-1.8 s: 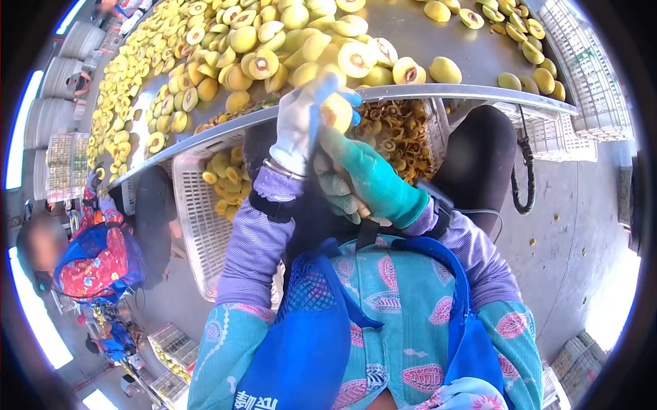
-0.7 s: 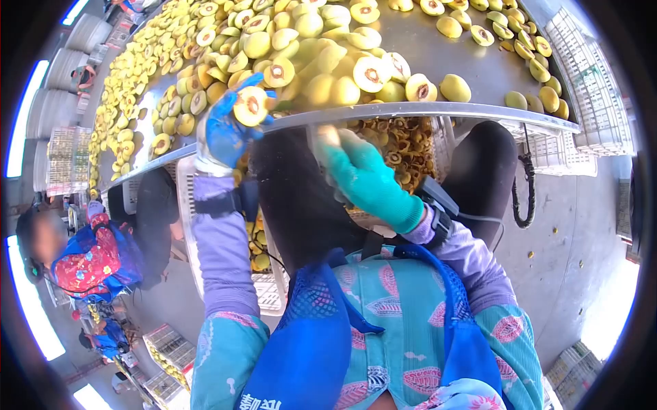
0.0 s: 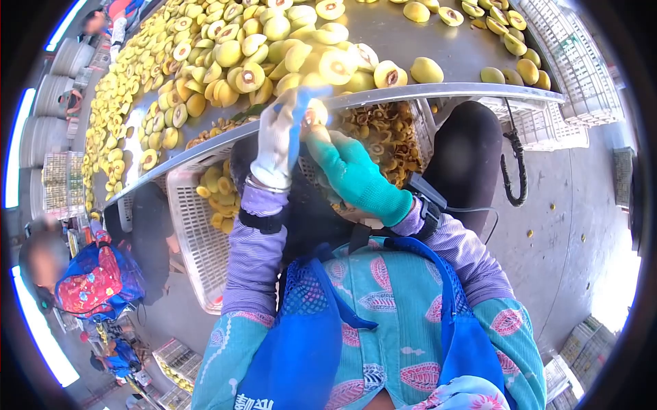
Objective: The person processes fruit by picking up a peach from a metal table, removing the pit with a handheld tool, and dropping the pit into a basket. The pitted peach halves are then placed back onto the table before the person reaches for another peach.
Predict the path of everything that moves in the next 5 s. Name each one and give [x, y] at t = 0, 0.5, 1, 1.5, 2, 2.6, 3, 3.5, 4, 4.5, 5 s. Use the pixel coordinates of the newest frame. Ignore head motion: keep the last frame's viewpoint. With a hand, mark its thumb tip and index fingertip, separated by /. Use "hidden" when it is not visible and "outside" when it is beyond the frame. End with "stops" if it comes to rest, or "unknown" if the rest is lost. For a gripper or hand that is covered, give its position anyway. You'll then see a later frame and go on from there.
wooden-handled pitting tool: [320, 138] [338, 193] [356, 189] [293, 120] [311, 114] [329, 170] [332, 174] [336, 190] [304, 179] [307, 169] [351, 166]
yellow peach half: [313, 115] [326, 126] hidden hidden hidden hidden hidden hidden hidden hidden hidden
yellow peach half: [249, 78] [249, 78] [249, 78] [262, 94] [298, 101] [322, 110] [327, 117] [327, 126] [282, 129] [275, 142] hidden
yellow peach half: hidden hidden hidden hidden [252, 98] [252, 98] [252, 98] [252, 98] [252, 98] [252, 98] [238, 77]
left hand: [300, 90]/[317, 91] [317, 89]/[342, 107] [214, 127]/[201, 129] [259, 83]/[258, 80] [276, 74]/[302, 75] [314, 75]/[330, 92] [325, 79]/[345, 103] [331, 93]/[352, 118] [256, 101]/[295, 104] [274, 127]/[286, 121] [259, 101]/[257, 84]
right hand: [315, 133]/[308, 157] [327, 138]/[315, 180] [350, 150]/[344, 169] [288, 125]/[296, 133] [307, 121]/[310, 135] [325, 117]/[313, 161] [329, 126]/[312, 170] [324, 136]/[315, 176] [299, 137]/[289, 181] [307, 136]/[299, 171] [344, 125]/[333, 149]

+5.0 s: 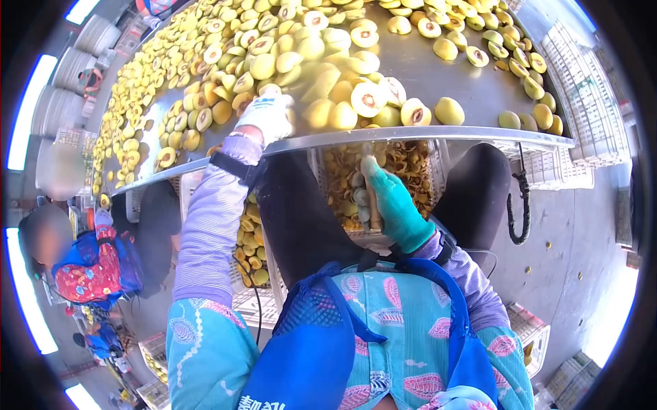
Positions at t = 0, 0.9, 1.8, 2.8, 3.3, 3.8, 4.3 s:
wooden-handled pitting tool: [373, 200] [345, 165] [354, 209] [351, 214] [359, 212] [340, 145] [342, 161]
yellow peach half: [271, 94] [337, 145] [352, 151] [328, 156] hidden hidden hidden
yellow peach half: hidden [248, 106] [248, 106] [248, 106] [253, 100] [307, 133] [337, 141]
left hand: [288, 121]/[287, 104] [324, 120]/[336, 125] [336, 125]/[350, 130] [309, 134]/[342, 139] [263, 108]/[252, 90] [284, 113]/[316, 112] [314, 121]/[327, 118]
right hand: [371, 161]/[358, 181] [340, 176]/[334, 180] [353, 166]/[337, 196] [351, 179]/[350, 221] [351, 170]/[346, 193] [333, 143]/[334, 157] [337, 178]/[337, 161]

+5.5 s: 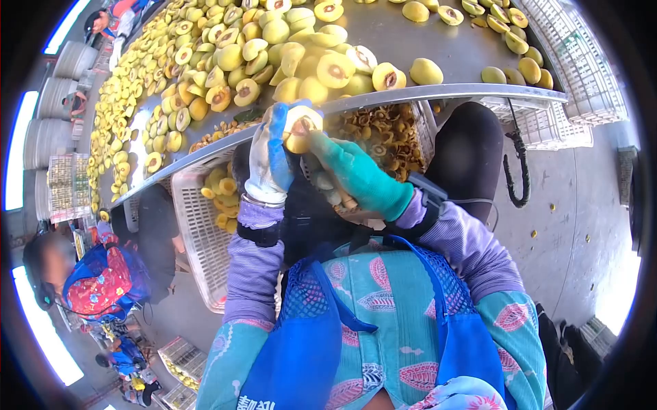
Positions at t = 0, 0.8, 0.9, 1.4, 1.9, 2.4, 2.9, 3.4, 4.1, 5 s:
wooden-handled pitting tool: [335, 180] [327, 189] [320, 194] [328, 204] [340, 197] [287, 130] [297, 136] [321, 186] [355, 180] [304, 130]
yellow peach half: [302, 127] [312, 132] [313, 135] [320, 147] hidden hidden hidden hidden hidden hidden
yellow peach half: [246, 92] [246, 92] [246, 92] [246, 92] [246, 92] [263, 119] [294, 121] [317, 125] [219, 174] hidden
yellow peach half: [219, 98] [219, 98] [219, 98] [219, 98] [219, 98] [219, 98] [219, 98] [219, 98] [219, 98] [298, 113]
left hand: [284, 110]/[305, 106] [296, 110]/[312, 110] [296, 111]/[310, 113] [312, 116]/[336, 129] [214, 107]/[210, 121] [250, 96]/[269, 90] [266, 99]/[293, 102] [306, 96]/[326, 109] [202, 137]/[203, 140] [265, 92]/[290, 88]
right hand: [316, 128]/[311, 164] [312, 141]/[307, 177] [310, 143]/[301, 182] [314, 158]/[309, 197] [331, 161]/[326, 186] [287, 144]/[285, 125] [294, 155]/[295, 129] [312, 134]/[305, 175] [356, 152]/[347, 166] [298, 139]/[298, 141]

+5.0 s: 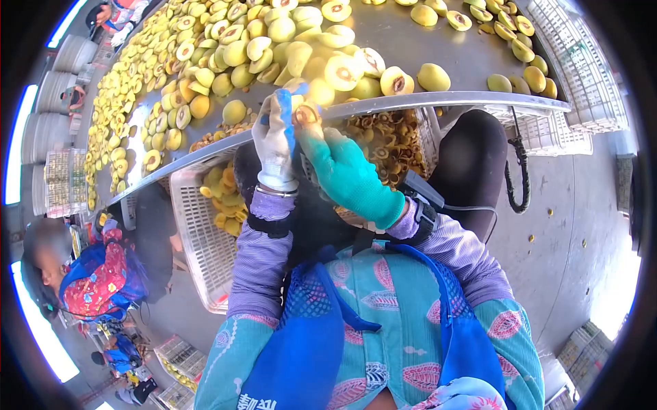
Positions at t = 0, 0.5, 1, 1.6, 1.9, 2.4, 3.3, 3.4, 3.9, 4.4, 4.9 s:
wooden-handled pitting tool: [312, 133] [314, 140] [342, 178] [351, 192] [385, 191] [362, 151] [292, 133] [294, 133] [306, 132] [306, 147] [310, 153]
yellow peach half: [305, 116] [308, 120] [329, 125] [337, 132] [322, 148] [296, 149] hidden hidden hidden hidden hidden
yellow peach half: [234, 113] [234, 113] [234, 113] [234, 113] [234, 113] [234, 113] [267, 123] [281, 122] [278, 128] [300, 130] [309, 132]
left hand: [273, 93]/[298, 90] [279, 96]/[303, 96] [308, 103]/[334, 109] [319, 113]/[346, 121] [323, 146]/[326, 118] [294, 150]/[288, 125] [248, 102]/[277, 101] [257, 98]/[290, 101] [281, 130]/[281, 105] [280, 113]/[299, 106] [288, 107]/[309, 106]
right hand: [306, 143]/[305, 145] [309, 167]/[307, 134] [333, 139]/[331, 170] [350, 150]/[341, 189] [380, 152]/[370, 172] [364, 152]/[359, 159] [305, 158]/[290, 131] [296, 151]/[299, 137] [300, 137]/[306, 145] [302, 154]/[310, 157] [301, 152]/[296, 170]

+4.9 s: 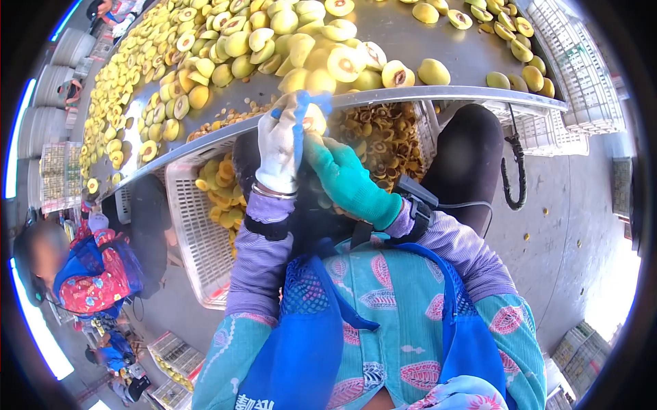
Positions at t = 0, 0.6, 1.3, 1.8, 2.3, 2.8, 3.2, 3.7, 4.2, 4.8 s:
wooden-handled pitting tool: [314, 141] [333, 186] [348, 179] [321, 112] [318, 128] [342, 187] [343, 182] [352, 182] [314, 111] [319, 122]
yellow peach half: [313, 121] [326, 126] hidden hidden hidden hidden hidden hidden hidden hidden
yellow peach half: [296, 83] [296, 83] [303, 79] [283, 106] [301, 116] [315, 122] [331, 125] hidden hidden hidden
yellow peach half: hidden hidden hidden hidden [295, 81] [295, 81] [295, 81] [295, 81] [286, 104] [308, 104]
left hand: [293, 95]/[313, 95] [324, 96]/[346, 119] [310, 84]/[296, 64] [255, 82]/[298, 79] [277, 88]/[316, 92] [286, 99]/[312, 95] [326, 98]/[345, 109] [288, 80]/[263, 94] [268, 76]/[299, 75] [287, 79]/[309, 83]
right hand: [305, 139]/[298, 159] [323, 135]/[313, 167] [340, 136]/[335, 163] [314, 115]/[312, 129] [313, 135]/[316, 134] [325, 137]/[322, 177] [331, 135]/[322, 172] [342, 141]/[334, 164] [314, 116]/[325, 120] [315, 126]/[321, 134]

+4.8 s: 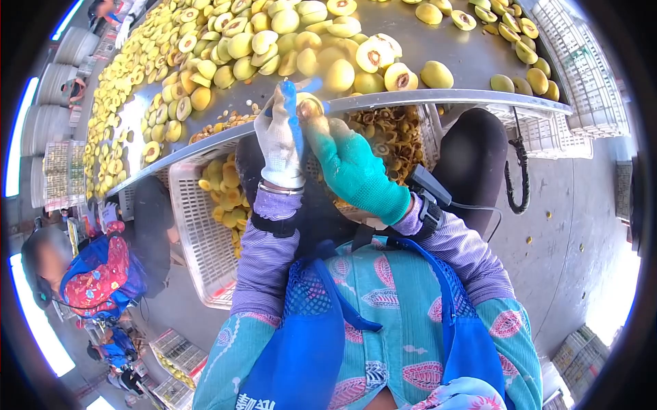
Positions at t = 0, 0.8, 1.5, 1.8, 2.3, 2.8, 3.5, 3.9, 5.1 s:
wooden-handled pitting tool: [318, 127] [339, 181] [341, 177] [351, 172] [353, 193] [334, 187] [352, 122] [331, 122] [353, 179]
yellow peach half: [307, 109] [329, 118] [344, 115] [349, 114] [335, 143] [249, 163] hidden hidden hidden
yellow peach half: hidden hidden hidden hidden hidden hidden [295, 83] [316, 109] [222, 168]
left hand: [285, 84]/[309, 87] [318, 87]/[341, 104] [348, 83]/[360, 112] [356, 82]/[366, 121] [339, 104]/[358, 135] [225, 136]/[257, 133] [298, 79]/[299, 68] [291, 82]/[324, 90] [220, 87]/[219, 108]
right hand: [314, 132]/[320, 139] [341, 123]/[319, 167] [342, 128]/[323, 160] [350, 121]/[338, 153] [335, 151]/[337, 189] [327, 150]/[326, 187] [349, 126]/[342, 138] [329, 129]/[334, 141] [346, 145]/[340, 164]

